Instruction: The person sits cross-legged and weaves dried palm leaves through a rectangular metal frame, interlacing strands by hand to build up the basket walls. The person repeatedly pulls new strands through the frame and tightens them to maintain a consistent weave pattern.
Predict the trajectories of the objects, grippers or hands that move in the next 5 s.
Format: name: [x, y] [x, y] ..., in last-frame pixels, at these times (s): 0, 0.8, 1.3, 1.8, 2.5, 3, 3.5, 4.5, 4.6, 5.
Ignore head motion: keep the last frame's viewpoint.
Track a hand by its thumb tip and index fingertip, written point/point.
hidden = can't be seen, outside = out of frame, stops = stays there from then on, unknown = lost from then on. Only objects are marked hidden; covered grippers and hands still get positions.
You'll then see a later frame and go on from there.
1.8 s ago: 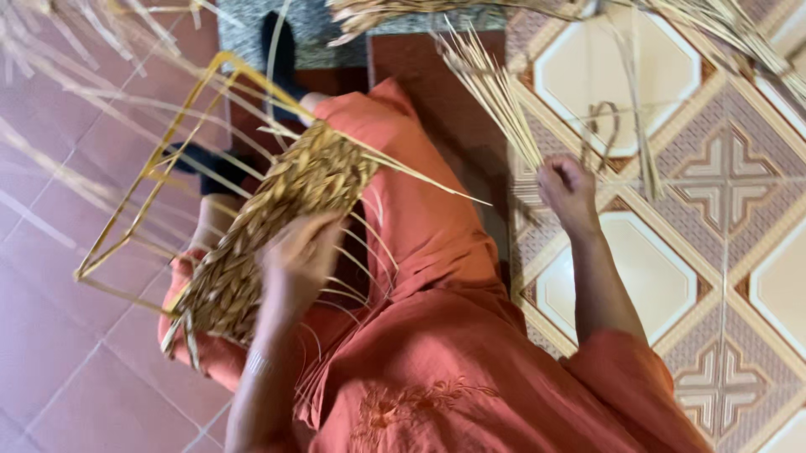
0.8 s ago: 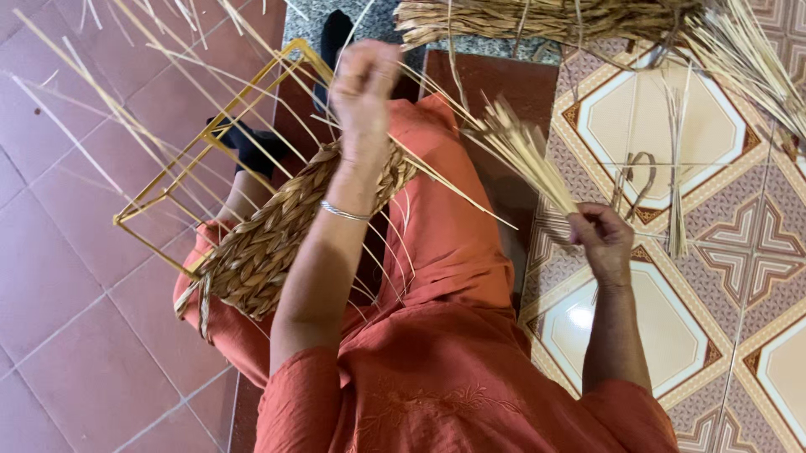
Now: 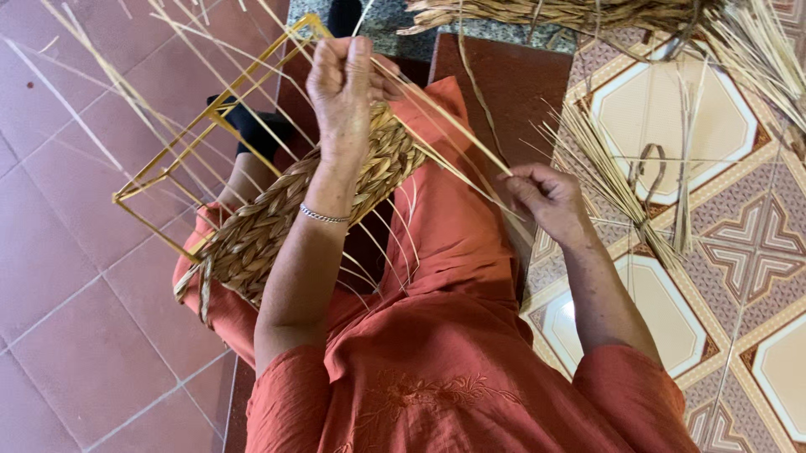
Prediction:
partly woven basket on yellow metal frame: [280, 182] [280, 182] [227, 147] [230, 147] [244, 136] [234, 137] [252, 125] [267, 122] stops
single thin pale reed: [441, 113] [412, 153] [166, 333] [207, 278] [241, 263] [263, 254] [257, 223] [218, 208] [212, 212] [223, 209]
left hand: [363, 44]/[370, 53] [419, 166]/[418, 154] [168, 329]/[166, 316] [244, 300]/[223, 284] [232, 201]/[227, 196] [208, 210]/[196, 204] [206, 191]/[201, 197] [207, 199]/[208, 183] stops
right hand: [510, 182]/[504, 172] [435, 187]/[431, 177] [224, 247]/[199, 251] [164, 209]/[163, 210] [130, 223]/[132, 223] [154, 189]/[152, 190] [145, 179]/[133, 171] [214, 180]/[203, 186] [211, 184]/[201, 187] [215, 177]/[205, 186]

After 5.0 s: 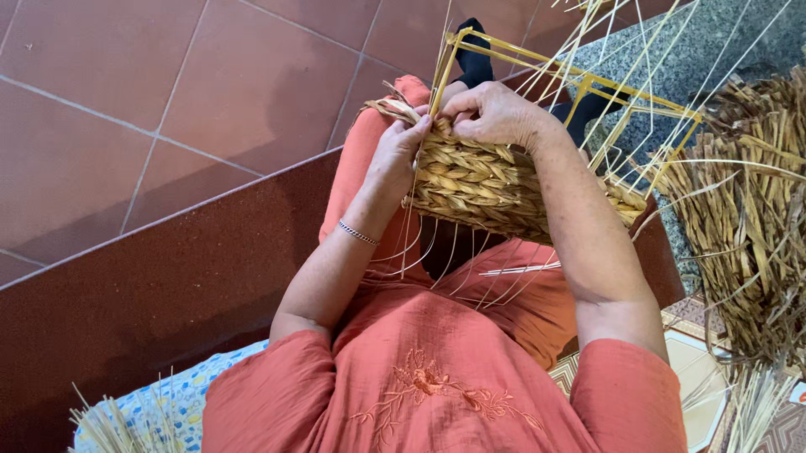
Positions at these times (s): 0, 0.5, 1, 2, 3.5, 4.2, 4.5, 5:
partly woven basket on yellow metal frame: [542, 157] [537, 153] [539, 156] [548, 157] [537, 170] [534, 174] [527, 189] [478, 190]
single thin pale reed: [422, 138] [429, 121] [433, 116] [427, 119] [424, 120] hidden hidden hidden
left hand: [426, 118]/[435, 108] [423, 115]/[423, 104] [450, 111]/[444, 104] [456, 124]/[458, 112] [452, 138]/[468, 128] [455, 145]/[456, 139] [454, 137]/[457, 131] [409, 136]/[412, 130]
right hand: [462, 128]/[444, 119] [446, 106]/[451, 98] [488, 186]/[492, 187] [473, 125]/[480, 111] [502, 153]/[500, 144] [480, 143]/[509, 147] [548, 191]/[558, 196] [668, 229]/[667, 233]

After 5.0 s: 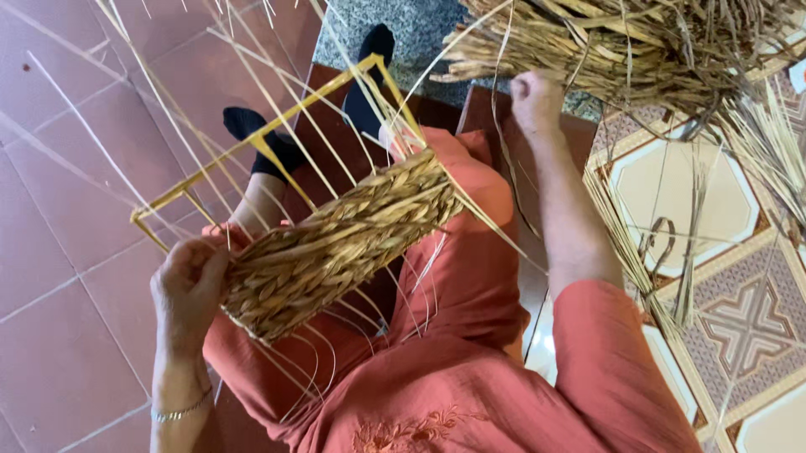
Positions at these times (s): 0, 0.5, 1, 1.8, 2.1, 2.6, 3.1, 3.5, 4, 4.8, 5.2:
partly woven basket on yellow metal frame: [321, 220] [325, 217] [323, 211] [324, 203] [315, 208] [307, 198] [307, 198] [307, 198] [307, 198] [286, 192] [308, 179]
single thin pale reed: hidden hidden hidden hidden hidden hidden hidden hidden hidden [211, 243] [231, 233]
dried brown leaf strand: hidden hidden hidden [548, 89] [544, 128] [525, 195] [484, 181] [464, 180] [402, 180] [371, 176] [382, 165]
left hand: [222, 251]/[221, 243] [219, 253]/[219, 244] [219, 251]/[219, 242] [220, 239]/[205, 223] [286, 240]/[280, 230] [475, 205]/[475, 170] [418, 184]/[425, 174] [403, 189]/[398, 177] [308, 207]/[307, 202] [252, 230]/[244, 227] [252, 190]/[229, 166]
right hand: [506, 68]/[510, 72] [508, 77]/[513, 74] [484, 77]/[500, 59] [534, 88]/[540, 83] [552, 133]/[547, 127] [534, 196]/[528, 187] [580, 117]/[584, 106] [387, 198]/[381, 183] [348, 164]/[348, 162] [258, 210]/[262, 204] [307, 213]/[306, 195]

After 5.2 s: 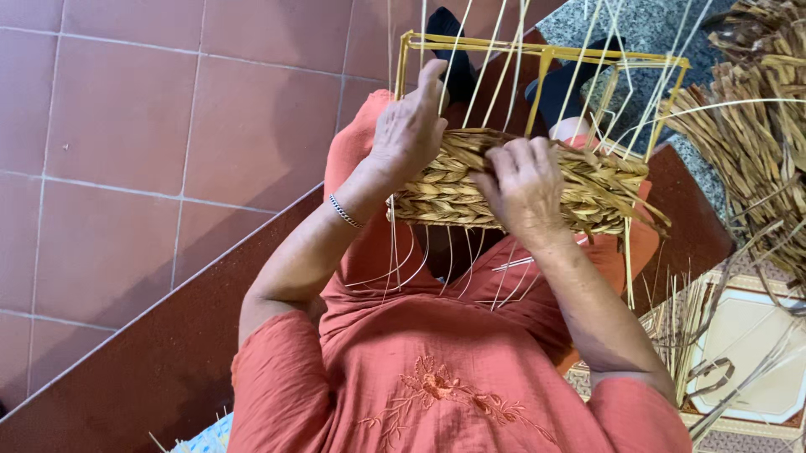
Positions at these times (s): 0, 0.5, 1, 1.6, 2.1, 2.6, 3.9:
dried brown leaf strand: [579, 180] [571, 138] [559, 171] [570, 176] [584, 187] [596, 154] hidden
left hand: [436, 116]/[439, 83] [442, 137]/[459, 130] [460, 129]/[460, 122] [451, 115]/[454, 82] [468, 114]/[466, 114] [469, 156]/[486, 133] [475, 163]/[492, 143]
right hand: [472, 170]/[488, 156] [515, 117]/[514, 113] [512, 133]/[517, 134] [532, 161]/[521, 145] [525, 193]/[542, 162] [524, 135]/[526, 126] [499, 141]/[514, 144]

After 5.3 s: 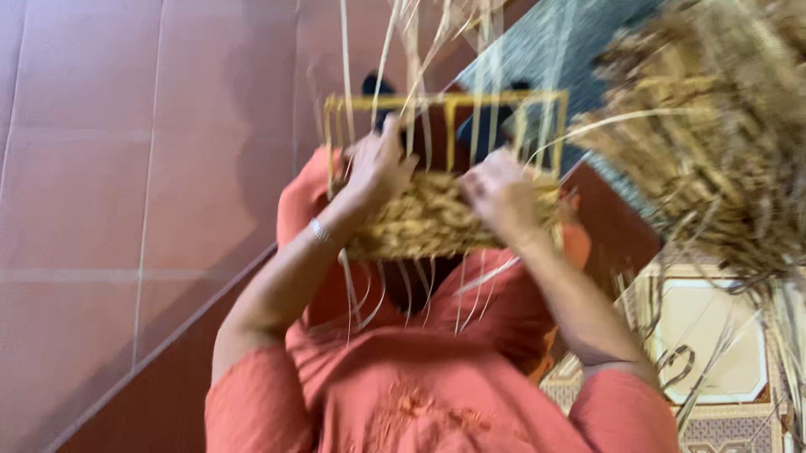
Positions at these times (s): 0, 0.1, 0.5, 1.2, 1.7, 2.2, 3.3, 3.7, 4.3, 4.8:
partly woven basket on yellow metal frame: [447, 182] [447, 180] [446, 184] [448, 184] [446, 188] [433, 209] [448, 191] stops
left hand: [412, 161]/[401, 126] [416, 161]/[410, 126] [427, 160]/[431, 156] [440, 168]/[430, 170] [416, 172]/[412, 167] [409, 186]/[411, 171] [411, 188]/[412, 185] [404, 203]/[414, 194] [417, 163]/[420, 126] [439, 194]/[437, 180]
right hand: [456, 182]/[471, 180] [461, 188]/[477, 179] [451, 207]/[457, 202] [476, 168]/[478, 171] [454, 190]/[474, 185] [633, 170]/[633, 168] [521, 199]/[515, 192] [441, 188]/[460, 192] [449, 218]/[471, 195] [493, 190]/[489, 190]

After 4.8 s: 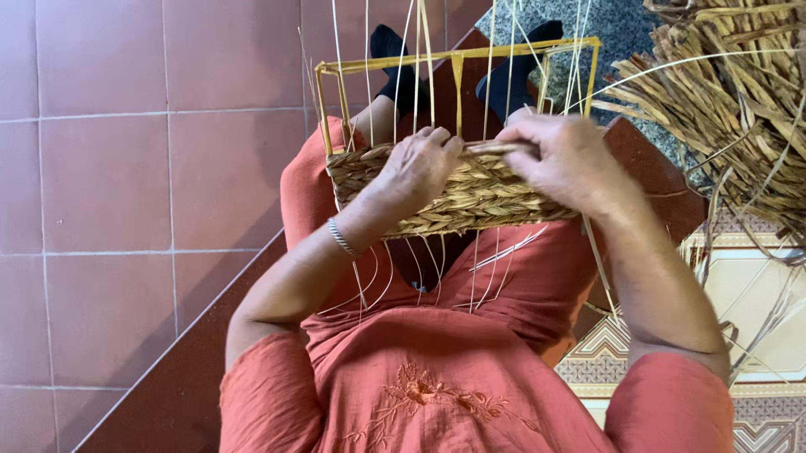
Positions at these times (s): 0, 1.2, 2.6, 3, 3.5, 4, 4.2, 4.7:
partly woven basket on yellow metal frame: [460, 151] [458, 125] [458, 143] [454, 145] [454, 153] stops
dried brown leaf strand: [529, 148] outside [522, 98] [573, 142] [574, 160] [569, 169] [570, 167] [553, 149]
left hand: [453, 159]/[451, 144] [460, 111]/[452, 116] [465, 120]/[450, 124] [457, 126]/[446, 142] [481, 129]/[466, 130] [479, 135]/[478, 128] [463, 138]/[480, 125] [497, 170]/[474, 157]
right hand: [513, 154]/[508, 153] [458, 102]/[442, 85] [581, 116]/[551, 132] [691, 128]/[675, 132] [663, 181]/[697, 178] [498, 198]/[507, 184] [517, 196]/[522, 189] [540, 131]/[547, 129]

